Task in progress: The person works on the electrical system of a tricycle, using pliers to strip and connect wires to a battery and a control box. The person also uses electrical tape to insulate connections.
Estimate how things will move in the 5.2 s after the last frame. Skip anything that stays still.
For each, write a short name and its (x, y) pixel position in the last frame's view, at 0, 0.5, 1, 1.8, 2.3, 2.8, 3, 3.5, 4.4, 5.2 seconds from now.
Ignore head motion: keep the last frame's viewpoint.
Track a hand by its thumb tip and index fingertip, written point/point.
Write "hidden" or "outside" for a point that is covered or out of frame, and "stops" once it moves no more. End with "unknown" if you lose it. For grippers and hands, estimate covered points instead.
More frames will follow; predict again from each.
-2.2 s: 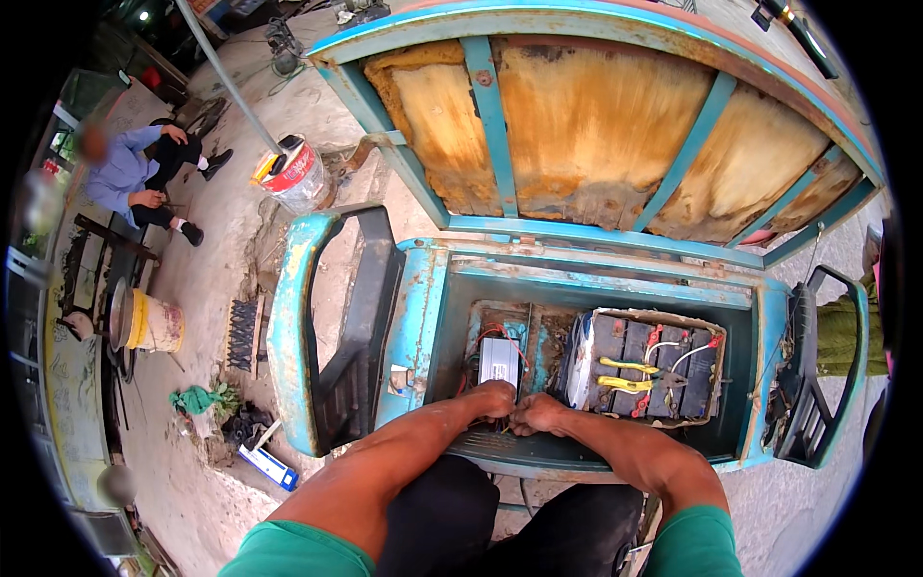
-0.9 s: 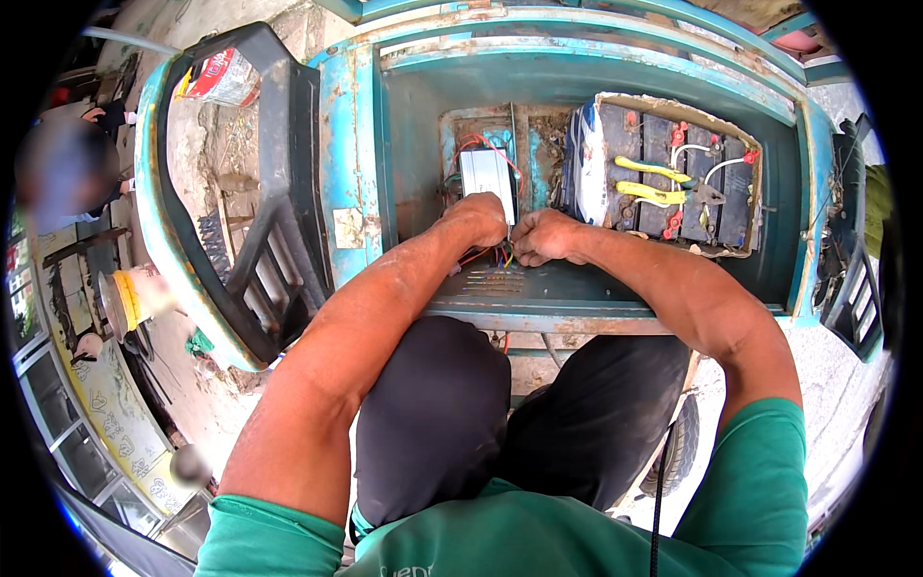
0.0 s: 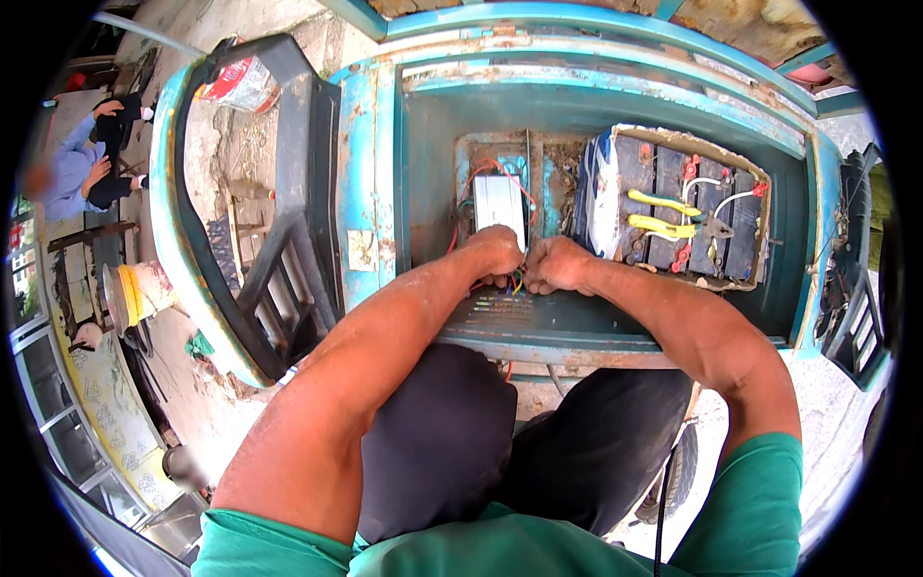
bundle of coloured controller wires: (515, 280) (515, 282) (519, 280) (536, 276) (540, 276) (535, 273) (533, 273) (539, 272) stops
left hand: (517, 259)/(509, 270) (519, 259)/(512, 270) (519, 261)/(511, 268) (528, 270)/(529, 263) (531, 267)/(528, 261) (531, 259)/(524, 256) (531, 258)/(524, 255) (530, 263)/(528, 259) (535, 273)/(531, 268) (530, 279)/(527, 284)
right hand: (526, 273)/(529, 273) (523, 274)/(530, 276) (524, 270)/(529, 276) (530, 265)/(534, 273) (538, 270)/(539, 272) (540, 272)/(544, 260) (540, 270)/(547, 264) (542, 273)/(545, 277) stops

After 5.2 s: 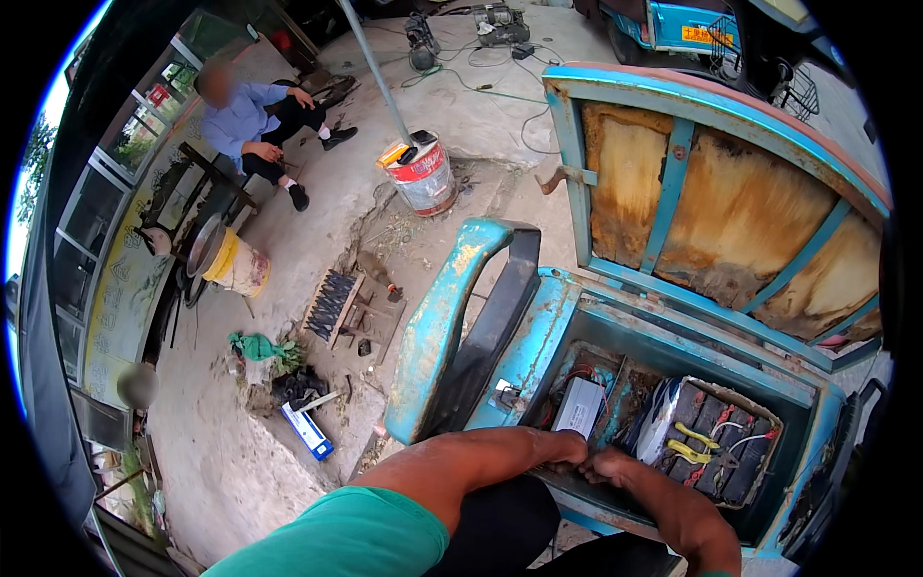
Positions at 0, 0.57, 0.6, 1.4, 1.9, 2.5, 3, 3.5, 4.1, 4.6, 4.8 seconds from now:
left hand: (573, 465)/(569, 469) (576, 458)/(565, 464) (575, 457)/(566, 462) (574, 454)/(568, 457) (574, 437)/(574, 437) (572, 453)/(573, 452) (567, 464)/(561, 464) (564, 461)/(563, 454) (564, 462)/(561, 452) (594, 451)/(594, 442) (588, 442)/(595, 423)

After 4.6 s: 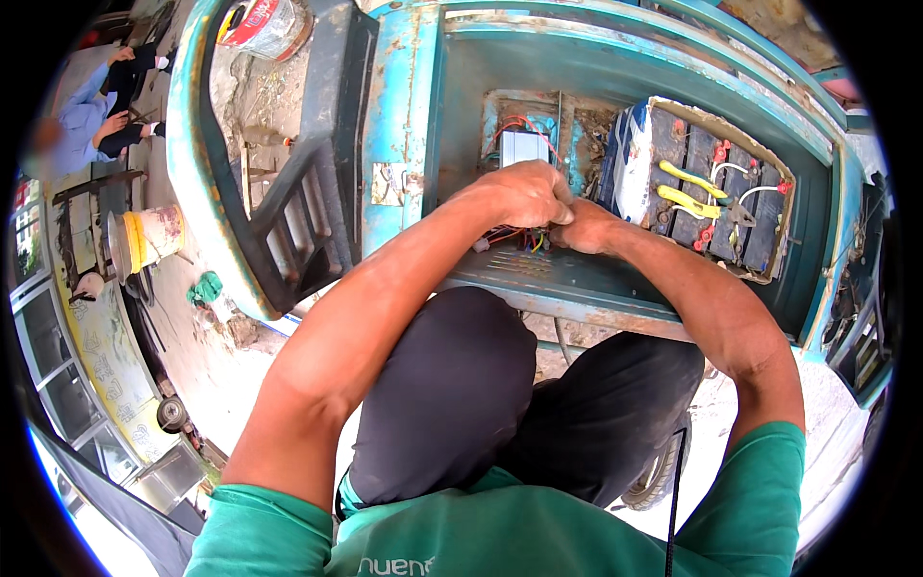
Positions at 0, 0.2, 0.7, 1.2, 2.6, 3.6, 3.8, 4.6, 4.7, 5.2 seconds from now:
left hand: (561, 221)/(557, 208) (533, 213)/(535, 180) (182, 226)/(152, 172) (225, 201)/(165, 151) (280, 228)/(196, 161) (272, 229)/(193, 166) (277, 221)/(202, 151) (263, 220)/(185, 153) stops
right hand: (557, 237)/(557, 231) (548, 236)/(545, 226) (546, 232)/(548, 238) (546, 223)/(554, 239) (564, 223)/(563, 236) (557, 225)/(560, 240) (558, 224)/(562, 240) (715, 200)/(697, 227) (712, 199)/(697, 226) (707, 202)/(699, 226)

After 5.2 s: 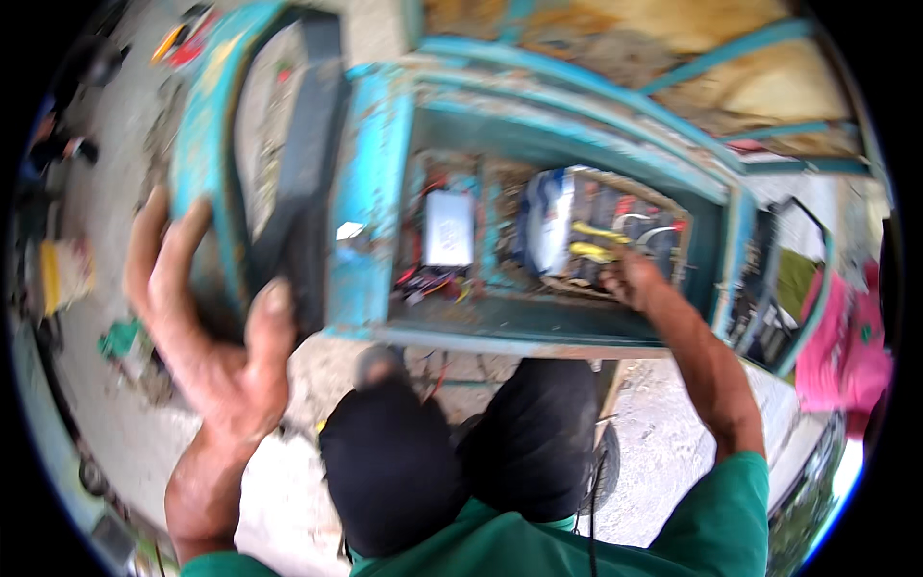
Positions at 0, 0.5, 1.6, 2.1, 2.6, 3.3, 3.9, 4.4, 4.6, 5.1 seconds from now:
yellow-handled pliers: (609, 247) (657, 256) (581, 284) (571, 290) (567, 295) (525, 300) (518, 295) stops
left hand: (282, 282)/(200, 196) (254, 283)/(190, 211) unknown
right hand: (611, 244)/(604, 264) (629, 253)/(633, 261) (565, 308)/(558, 292) (556, 317)/(547, 298) (557, 318)/(550, 298) (540, 324)/(539, 311) (535, 320)/(531, 308) (536, 320)/(530, 308) (536, 320)/(530, 309) (529, 315)/(527, 299)

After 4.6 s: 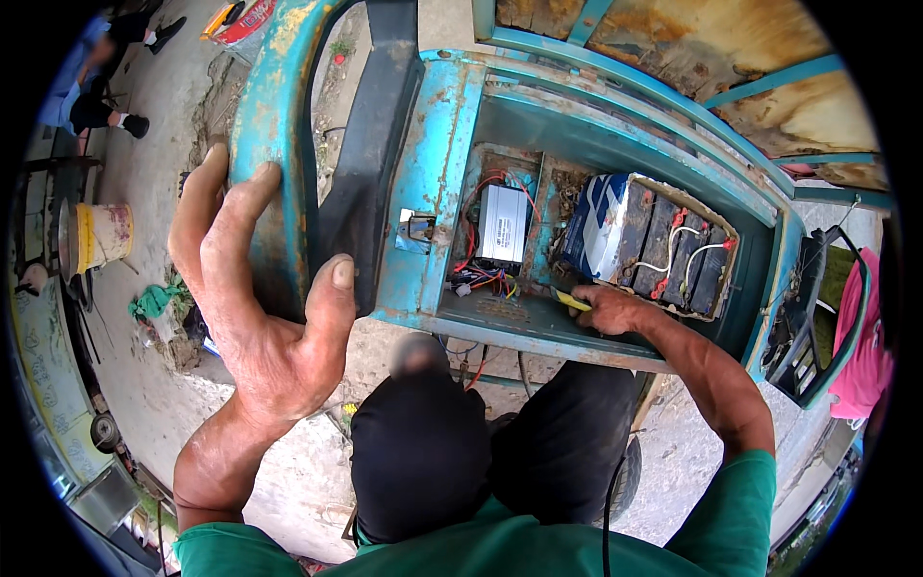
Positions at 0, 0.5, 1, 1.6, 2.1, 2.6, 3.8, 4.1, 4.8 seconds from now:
yellow-handled pliers: (565, 299) (563, 298) (563, 298) (553, 296) (546, 289) (547, 288) (550, 290) (548, 287) (548, 273)
left hand: (342, 262)/(262, 165) (337, 260)/(264, 165) (336, 255)/(265, 162) (315, 254)/(249, 173) (307, 241)/(245, 166) (311, 244)/(247, 169) (320, 242)/(256, 165) (310, 219)/(230, 148) (324, 196)/(228, 137)
right hand: (580, 325)/(575, 313) (573, 319)/(573, 303) (568, 317)/(574, 299) (561, 315)/(559, 301) (550, 313)/(545, 293) (551, 311)/(548, 294) (553, 309)/(549, 287) (553, 308)/(549, 287) (555, 291)/(545, 281)

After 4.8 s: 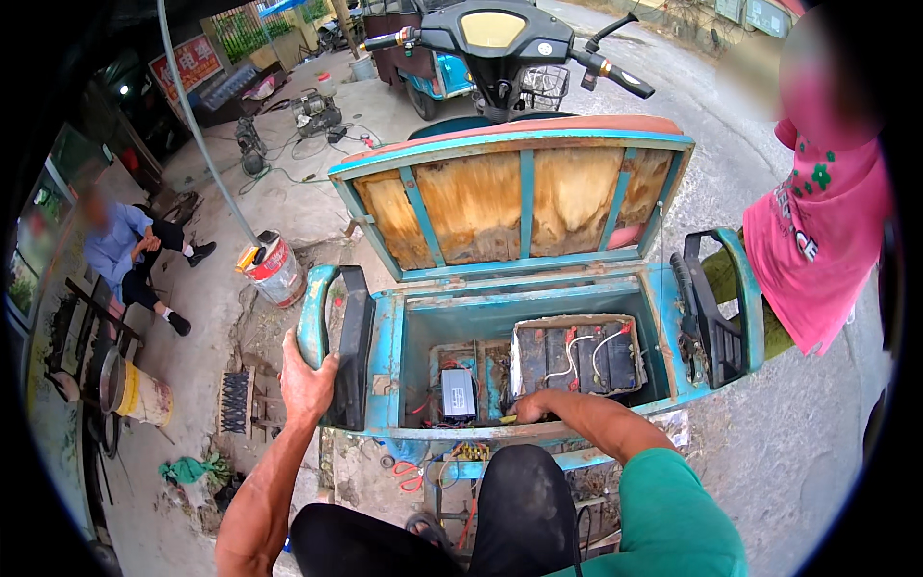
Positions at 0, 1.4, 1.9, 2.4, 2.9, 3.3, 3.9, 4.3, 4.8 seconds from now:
yellow-handled pliers: (506, 420) (564, 389) (566, 387) (565, 393) stops
right hand: (514, 429)/(509, 428) (568, 396)/(579, 392) (571, 396)/(584, 394) (569, 396)/(581, 393) (570, 395)/(579, 391) (572, 396)/(581, 391) (569, 394)/(584, 393) (571, 397)/(579, 385) (570, 397)/(581, 397)

